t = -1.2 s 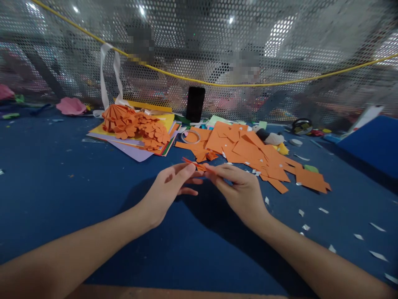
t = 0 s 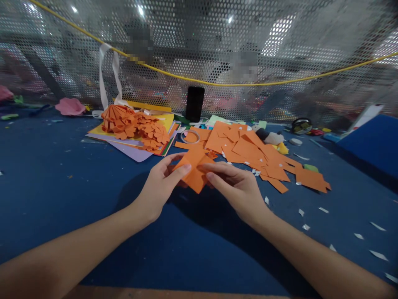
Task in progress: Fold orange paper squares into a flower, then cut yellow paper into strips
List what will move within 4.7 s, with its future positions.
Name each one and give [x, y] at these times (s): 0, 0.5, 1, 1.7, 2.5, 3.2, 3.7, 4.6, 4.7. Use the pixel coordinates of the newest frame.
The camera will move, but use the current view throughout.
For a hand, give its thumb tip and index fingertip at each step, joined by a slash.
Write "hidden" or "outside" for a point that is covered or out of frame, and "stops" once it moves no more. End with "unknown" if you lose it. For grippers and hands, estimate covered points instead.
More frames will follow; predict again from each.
orange paper square: [195, 169] [195, 166] [203, 158] [204, 161] [200, 164] [201, 165] [199, 174] [200, 170] [200, 170]
left hand: [191, 164]/[188, 155] [186, 161]/[187, 161] [196, 177]/[201, 169] [194, 178]/[203, 174] [197, 174]/[194, 169] [197, 176]/[189, 162] [196, 174]/[181, 150] [197, 174]/[183, 155] [197, 173]/[184, 155]
right hand: [208, 174]/[203, 168] [204, 183]/[194, 178] [210, 177]/[205, 168] [215, 180]/[207, 170] [206, 177]/[208, 176] [202, 175]/[202, 178] [201, 176]/[200, 177] [200, 174]/[200, 183] [200, 175]/[201, 184]

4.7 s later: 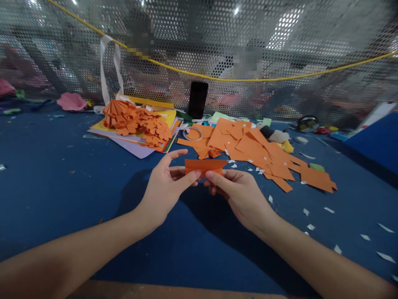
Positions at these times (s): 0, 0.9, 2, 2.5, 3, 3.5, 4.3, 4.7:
orange paper square: [205, 168] [206, 166] [199, 174] [194, 175] [196, 177] [197, 183] [197, 185] [205, 196]
left hand: [201, 171]/[187, 152] [202, 170]/[189, 152] [201, 174]/[201, 171] [201, 175]/[200, 173] [203, 178]/[203, 175] [202, 185]/[202, 184] [203, 180]/[200, 183] [203, 181]/[201, 186]
right hand: [205, 173]/[205, 182] [206, 171]/[207, 182] [204, 177]/[210, 185] [204, 176]/[204, 181] [205, 177]/[206, 181] [210, 170]/[211, 176] [205, 177]/[207, 183] [207, 186]/[208, 189]

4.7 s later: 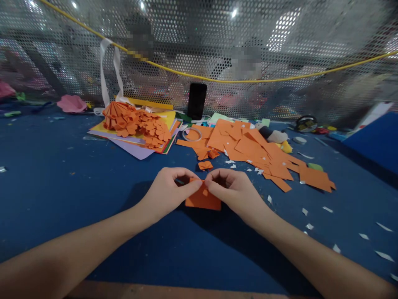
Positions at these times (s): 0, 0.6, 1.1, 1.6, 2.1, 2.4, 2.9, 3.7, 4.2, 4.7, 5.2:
orange paper square: [203, 196] [209, 190] [202, 185] [212, 183] [207, 174] [205, 169] [205, 168] [205, 182] [217, 169] [212, 180] [197, 161]
left hand: [202, 181]/[200, 187] [190, 174]/[190, 177] [198, 172]/[196, 177] [201, 180]/[200, 183] [198, 174]/[201, 169] [199, 174]/[200, 166] [198, 175]/[199, 169] [201, 175]/[199, 179] [202, 175]/[202, 172] [202, 182]/[207, 172] [192, 163]/[191, 166]
right hand: [206, 186]/[206, 189] [209, 179]/[209, 183] [209, 172]/[211, 177] [209, 169]/[210, 157] [210, 173]/[214, 155] [211, 172]/[208, 167] [208, 174]/[205, 169] [207, 174]/[206, 178] [216, 161]/[212, 162] [209, 169]/[205, 160] [213, 176]/[209, 166]

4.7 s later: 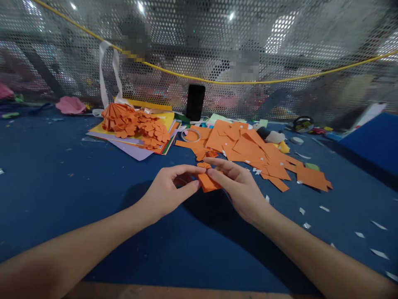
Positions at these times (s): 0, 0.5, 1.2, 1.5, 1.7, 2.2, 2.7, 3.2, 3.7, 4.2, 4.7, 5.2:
orange paper square: [210, 180] [195, 162] [204, 163] [202, 161] [204, 162] [203, 163] [205, 165] [206, 165] [204, 164] [203, 164] stops
left hand: [201, 183]/[206, 173] [191, 163]/[189, 166] [198, 173]/[199, 176] [198, 172]/[198, 183] [198, 173]/[199, 185] [201, 176]/[198, 185] [200, 176]/[195, 187] [202, 178]/[197, 187] [198, 175]/[196, 187] [194, 176]/[193, 190] [197, 179]/[192, 189] [198, 183]/[195, 188]
right hand: [207, 169]/[203, 161] [211, 176]/[207, 166] [206, 179]/[199, 175] [209, 173]/[209, 173] [210, 172]/[213, 177] [210, 173]/[214, 176] [205, 175]/[204, 180] [207, 172]/[206, 182] [205, 175]/[203, 183] [205, 176]/[204, 185] [202, 177]/[200, 187] [200, 183]/[206, 190]

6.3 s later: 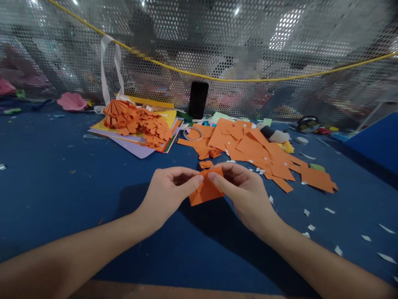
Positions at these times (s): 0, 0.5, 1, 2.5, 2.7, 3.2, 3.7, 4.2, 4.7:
orange paper square: [206, 188] [197, 194] [196, 193] [200, 194] [201, 195] [200, 186] [213, 187] [205, 168] [202, 174]
left hand: [204, 176]/[201, 177] [201, 175]/[200, 182] [202, 175]/[201, 181] [202, 177]/[200, 183] [202, 179]/[201, 186] [194, 171]/[193, 178] [206, 185]/[206, 190] [208, 175]/[206, 181] [206, 182]/[201, 190]
right hand: [209, 174]/[209, 173] [212, 184]/[205, 187] [211, 191]/[200, 193] [204, 184]/[207, 188] [203, 187]/[208, 190] [209, 175]/[212, 181] [214, 168]/[213, 166] [210, 175]/[212, 178] [206, 177]/[213, 180]

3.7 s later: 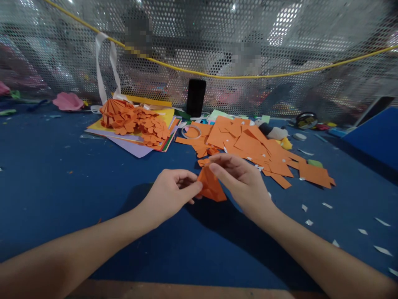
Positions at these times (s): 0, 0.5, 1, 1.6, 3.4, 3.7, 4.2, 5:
orange paper square: [211, 184] [202, 166] [200, 172] [198, 169] [192, 175] [209, 191] [204, 193] [200, 196]
left hand: [204, 183]/[204, 188] [205, 173]/[203, 179] [204, 180]/[199, 188] [197, 177]/[193, 185] [189, 156]/[200, 173] [209, 181]/[204, 185] [202, 184]/[202, 185] [195, 194]/[194, 189]
right hand: [211, 165]/[210, 164] [207, 173]/[210, 176] [204, 175]/[210, 178] [201, 177]/[203, 192] [209, 174]/[206, 176] [214, 169]/[205, 166] [203, 183]/[197, 182] [200, 195]/[204, 191]

